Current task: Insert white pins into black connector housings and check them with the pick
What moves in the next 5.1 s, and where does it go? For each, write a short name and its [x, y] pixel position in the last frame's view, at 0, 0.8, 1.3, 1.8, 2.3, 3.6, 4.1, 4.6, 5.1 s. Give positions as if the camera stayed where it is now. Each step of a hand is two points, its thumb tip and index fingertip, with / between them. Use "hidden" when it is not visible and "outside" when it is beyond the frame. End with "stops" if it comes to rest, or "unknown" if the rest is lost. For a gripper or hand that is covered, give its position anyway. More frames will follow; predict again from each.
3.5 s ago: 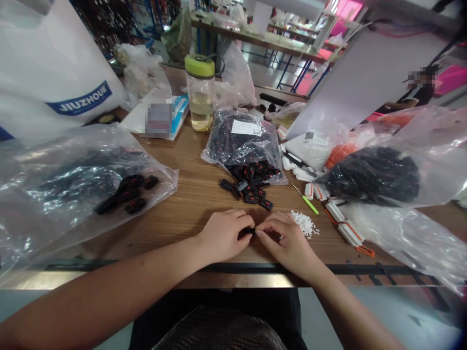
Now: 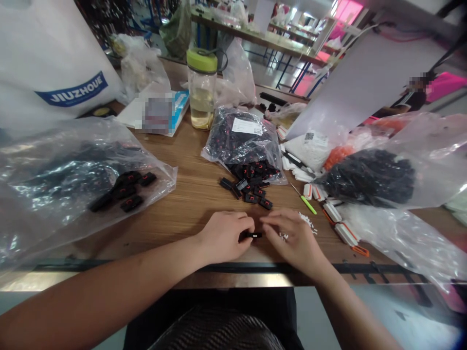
black connector housing: [266, 204] [248, 224] [249, 222] [246, 224] [246, 224] [251, 224] [246, 225] [245, 224] [254, 240]
left hand: [250, 238]/[250, 235] [248, 226]/[249, 223] [248, 226]/[248, 222] [248, 227]/[248, 224] [247, 226]/[247, 224] [248, 227]/[248, 224] [247, 227]/[248, 225] [247, 227]/[248, 224] [250, 242]/[251, 240]
right hand: [267, 225]/[260, 221] [274, 218]/[268, 220] [285, 232]/[285, 241] [257, 223]/[258, 229] [258, 225]/[254, 229] [279, 234]/[279, 242] [256, 223]/[257, 228] [259, 228]/[254, 230] [293, 226]/[288, 226]

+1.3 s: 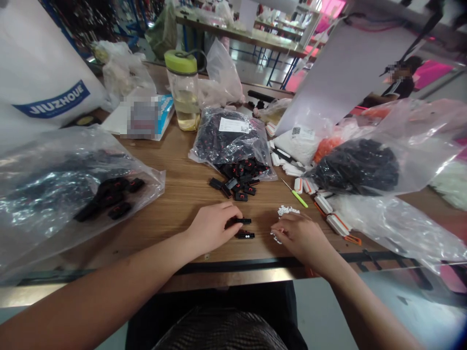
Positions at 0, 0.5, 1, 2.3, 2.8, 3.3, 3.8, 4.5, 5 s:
black connector housing: [241, 221] [237, 222] [237, 222] [242, 222] [238, 223] [236, 222] [245, 238] [248, 244] [248, 244]
black connector housing: [240, 196] [240, 196] [240, 196] [240, 196] [240, 196] [240, 196] [240, 196] [242, 197] [244, 210]
left hand: [239, 224]/[239, 221] [239, 225]/[239, 223] [238, 225]/[238, 222] [239, 225]/[239, 222] [238, 226]/[239, 223] [238, 225]/[239, 223] [241, 240]/[243, 238] [236, 204]/[240, 201] [243, 212]/[244, 209]
right hand: [277, 228]/[277, 236] [247, 220]/[248, 226] [248, 223]/[245, 227] [270, 229]/[271, 238] [246, 221]/[248, 226] [249, 225]/[244, 227] [283, 221]/[278, 221] [277, 231]/[273, 237] [275, 230]/[272, 232]

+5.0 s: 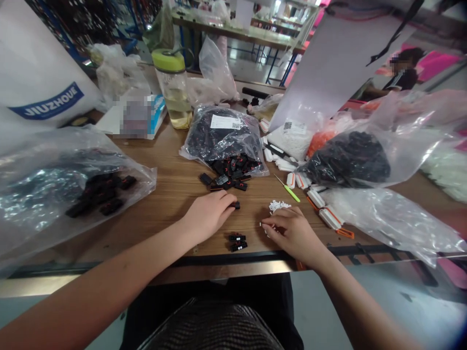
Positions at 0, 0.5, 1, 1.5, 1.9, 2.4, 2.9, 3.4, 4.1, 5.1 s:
black connector housing: [234, 205] [230, 212] [230, 215] [230, 216] [230, 215] [234, 220] [234, 220] [235, 221] [231, 222] [237, 228]
left hand: [232, 207]/[235, 204] [236, 217]/[239, 209] [230, 218]/[233, 216] [230, 219]/[233, 217] [230, 219]/[232, 216] [230, 223]/[233, 221] [230, 224]/[233, 221] [231, 225]/[233, 222] [232, 226]/[233, 223] [218, 193]/[222, 189]
right hand: [265, 224]/[263, 226] [263, 223]/[262, 225] [239, 214]/[239, 220] [237, 215]/[240, 221] [240, 217]/[236, 217] [268, 223]/[267, 228] [268, 220]/[271, 228] [258, 221]/[259, 229] [238, 222]/[238, 228] [266, 221]/[261, 218]

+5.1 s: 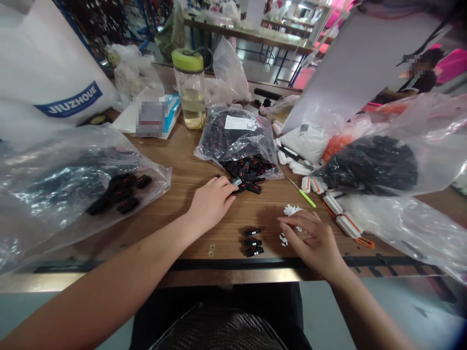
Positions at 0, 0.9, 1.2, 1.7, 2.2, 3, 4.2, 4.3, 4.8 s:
black connector housing: [231, 191] [242, 206] [242, 213] [246, 217] [243, 217] [247, 217] [247, 218] [248, 218] [242, 219]
left hand: [232, 195]/[236, 191] [244, 210]/[248, 206] [243, 216]/[246, 212] [244, 220]/[247, 216] stops
right hand: [283, 226]/[278, 223] [290, 218]/[285, 220] [293, 218]/[293, 225] [262, 216]/[262, 221] [253, 217]/[254, 222] [286, 211]/[283, 214] [282, 214]/[281, 220] [271, 216]/[271, 222] [257, 217]/[259, 225]

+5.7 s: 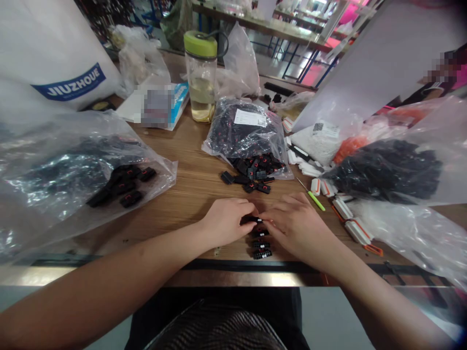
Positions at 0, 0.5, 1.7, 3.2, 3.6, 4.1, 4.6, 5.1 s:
black connector housing: [252, 220] [257, 225] [261, 234] stops
black connector housing: hidden hidden [262, 195] [254, 218] stops
left hand: [254, 223]/[254, 218] [254, 229]/[257, 225] [250, 213]/[257, 209] [252, 221]/[256, 216] [252, 223]/[253, 219] stops
right hand: [263, 220]/[262, 226] [283, 214]/[272, 212] [270, 199]/[264, 193] [289, 211]/[290, 217] [263, 220]/[265, 224] [265, 223]/[259, 225] [299, 207]/[295, 210] [297, 206]/[291, 209]

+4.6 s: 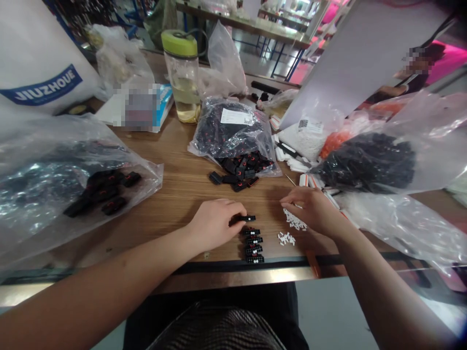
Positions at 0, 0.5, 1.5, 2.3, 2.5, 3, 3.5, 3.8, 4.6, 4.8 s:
black connector housing: [244, 219] [245, 219] [245, 218] [240, 220] [241, 220] [245, 221] [245, 220] [246, 224] [243, 208] [244, 207]
left hand: [242, 221]/[243, 217] [242, 220]/[243, 218] [241, 222]/[244, 218] [243, 224]/[244, 220] [244, 223]/[244, 220] [243, 224]/[246, 221] [242, 223]/[247, 220] [240, 226]/[244, 224] [238, 213]/[239, 211] [238, 212]/[239, 210]
right hand: [288, 202]/[284, 206] [286, 202]/[281, 205] [284, 199]/[283, 205] [252, 220]/[252, 226] [254, 221]/[249, 223] [252, 212]/[253, 218] [252, 213]/[254, 223] [258, 209]/[257, 215] [262, 210]/[260, 215] [264, 260]/[261, 258]

